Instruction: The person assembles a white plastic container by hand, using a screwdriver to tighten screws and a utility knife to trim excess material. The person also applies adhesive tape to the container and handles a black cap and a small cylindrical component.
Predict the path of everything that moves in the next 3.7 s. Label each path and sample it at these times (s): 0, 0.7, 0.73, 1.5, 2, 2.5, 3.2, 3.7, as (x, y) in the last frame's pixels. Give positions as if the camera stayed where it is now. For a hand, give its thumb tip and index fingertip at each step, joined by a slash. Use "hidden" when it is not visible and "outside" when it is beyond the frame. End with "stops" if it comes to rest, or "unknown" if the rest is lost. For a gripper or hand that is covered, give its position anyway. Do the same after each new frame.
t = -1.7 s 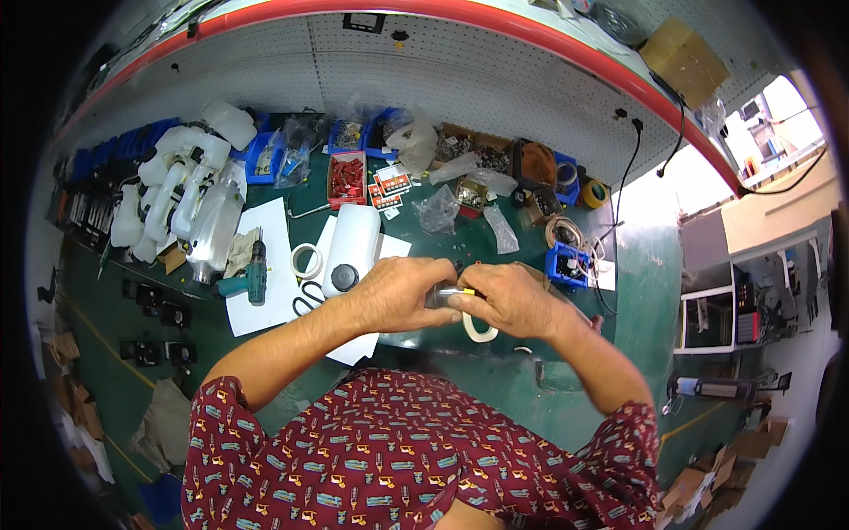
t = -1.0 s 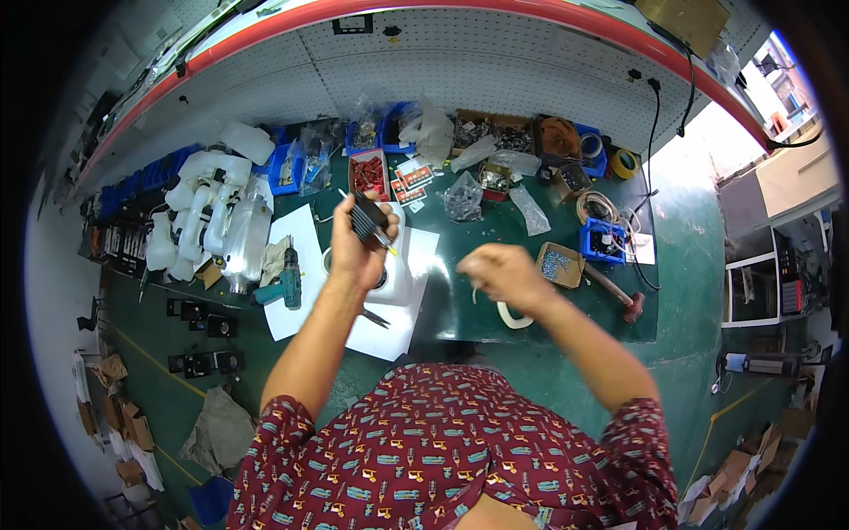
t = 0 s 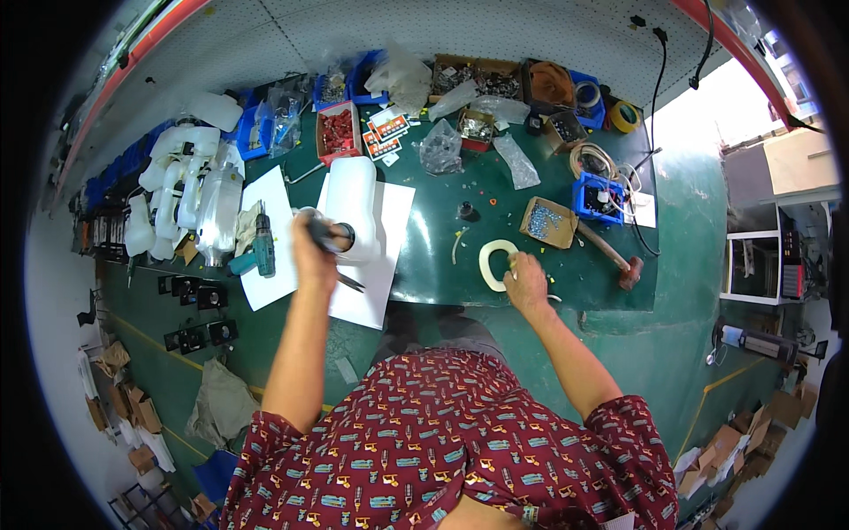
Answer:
black cylindrical pump: (322, 236) (419, 258) (419, 258) (419, 258) (419, 258) (419, 258) (419, 258) hidden
short translucent tube: (455, 248) (457, 237) (457, 236) (480, 279) (501, 245) (475, 220) (472, 223) (484, 228)
small dark glue bottle: (467, 212) (467, 212) (467, 212) (467, 212) (458, 227) (453, 223) (444, 228) (438, 221)
left hand: (300, 220)/(315, 223) (404, 284)/(401, 274) (396, 289)/(393, 281) (452, 236)/(447, 205) (461, 238)/(461, 214) (440, 244)/(445, 213) (430, 241)/(439, 213) (433, 235)/(435, 212)
right hand: (499, 273)/(502, 263) (457, 245)/(465, 238) (459, 245)/(465, 238) (487, 284)/(486, 277) (502, 247)/(496, 239) (482, 227)/(475, 220) (481, 232)/(477, 224) (486, 235)/(482, 229)

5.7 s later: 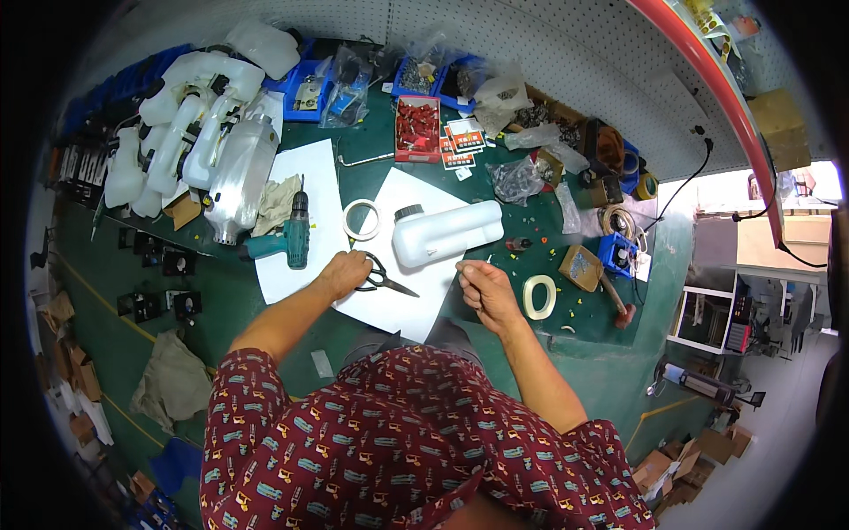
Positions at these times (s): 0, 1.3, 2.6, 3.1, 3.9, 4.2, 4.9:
black-handled scissors: (382, 278) (482, 283) (435, 268) (434, 266) (356, 236) (349, 215) (346, 222)
short translucent tube: (463, 262) (497, 268) (453, 245) (455, 247) (442, 246) (431, 251) (426, 254)
left hand: (357, 277)/(363, 269) (447, 307)/(450, 275) (427, 295)/(421, 289) (426, 293)/(419, 273) (362, 255)/(349, 258) (377, 221)/(365, 206) (415, 222)/(400, 208)
right hand: (466, 269)/(457, 268) (491, 268)/(481, 273) (452, 250)/(446, 249) (452, 256)/(444, 254) (454, 248)/(449, 245) (440, 250)/(434, 250) (433, 250)/(429, 255)

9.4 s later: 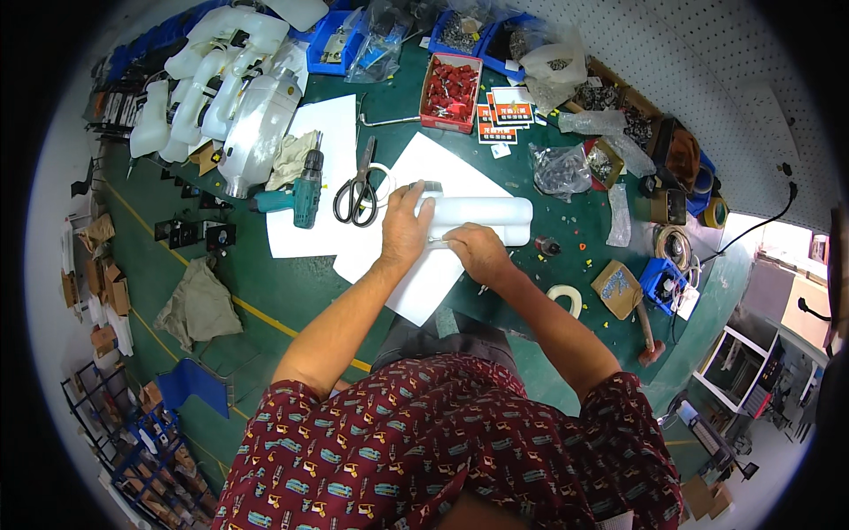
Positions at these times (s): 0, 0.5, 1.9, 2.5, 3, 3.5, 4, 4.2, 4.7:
short translucent tube: (438, 240) (438, 241) (438, 241) (437, 240) (435, 240) (433, 239) (433, 242) (450, 240) (457, 239)
left hand: (430, 204)/(419, 183) (430, 201)/(420, 182) (430, 202)/(421, 183) (430, 206)/(419, 185) (430, 207)/(419, 186) (430, 208)/(418, 187) (430, 205)/(419, 184) (433, 198)/(424, 177) (416, 190)/(409, 171)
right hand: (451, 243)/(450, 242) (450, 244)/(448, 239) (451, 243)/(449, 243) (447, 244)/(447, 248) (445, 243)/(445, 248) (441, 245)/(443, 250) (441, 245)/(441, 247) (464, 246)/(465, 234) (478, 241)/(479, 233)

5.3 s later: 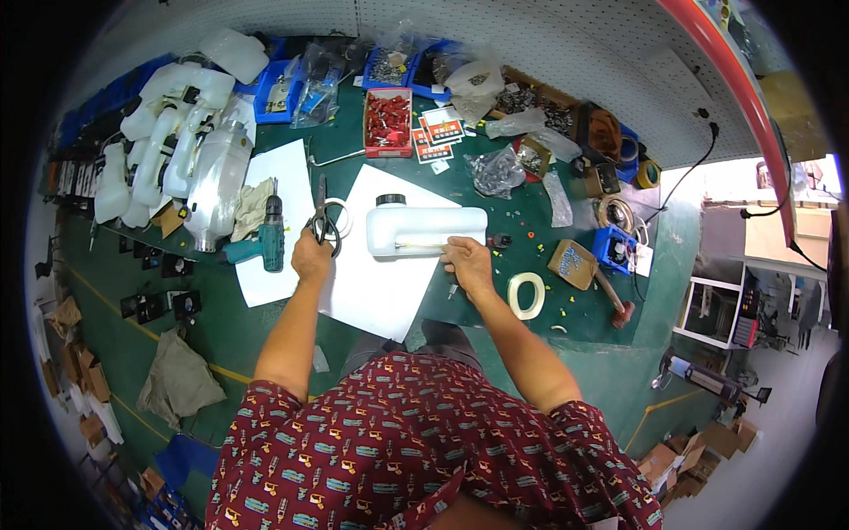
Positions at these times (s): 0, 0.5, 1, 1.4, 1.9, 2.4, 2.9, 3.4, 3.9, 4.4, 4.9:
black cylindrical pump: (454, 288) (454, 288) (454, 288) (459, 280) (471, 269) (473, 277) (467, 253) (457, 248) (451, 243) stops
left hand: (324, 242)/(313, 238) (318, 243)/(307, 233) (396, 297)/(389, 290) (455, 288)/(441, 277) (460, 278)/(464, 262) (443, 269)/(456, 265) (428, 256)/(438, 260) (433, 251)/(433, 255) (437, 248)/(440, 254) (440, 244)/(446, 251) (317, 249)/(314, 247)
right hand: (445, 249)/(447, 242) (495, 249)/(514, 238) (516, 294)/(521, 281) (474, 295)/(472, 285) (466, 283)/(466, 253) (468, 287)/(473, 252) (464, 261)/(459, 231) (457, 254)/(455, 226) (457, 252)/(450, 232) (451, 253)/(452, 238) (451, 250)/(454, 241)

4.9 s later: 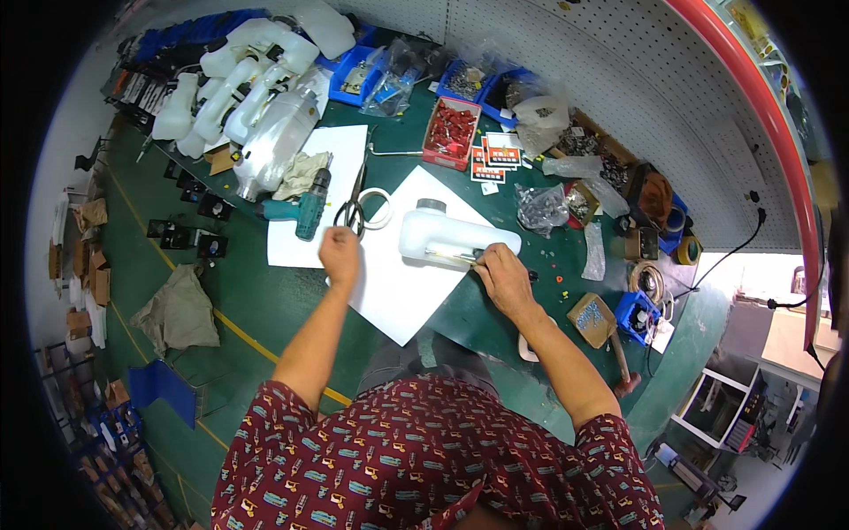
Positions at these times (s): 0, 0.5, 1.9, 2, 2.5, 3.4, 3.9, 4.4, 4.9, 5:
black cylindrical pump: (478, 256) (479, 256) (479, 256) (479, 256) (480, 256) (483, 262) (487, 267) (500, 317) stops
black-handled scissors: (353, 207) (355, 210) (455, 284) (456, 284) (456, 279) (359, 259) (364, 227) (362, 236) stops
left hand: (352, 232)/(350, 229) (349, 227)/(344, 224) (461, 314)/(463, 298) (461, 313)/(464, 297) (457, 305)/(463, 286) (361, 277)/(351, 276) (370, 250)/(367, 238) (438, 262)/(449, 253) (441, 255)/(442, 250) (441, 256)/(442, 250)
right hand: (479, 270)/(484, 263) (481, 269)/(486, 261) (482, 266)/(487, 261) (482, 266)/(487, 261) (483, 266)/(488, 260) (481, 279)/(488, 253) (483, 281)/(495, 258) (490, 323)/(507, 308) (510, 278)/(527, 267) (508, 283)/(522, 270)

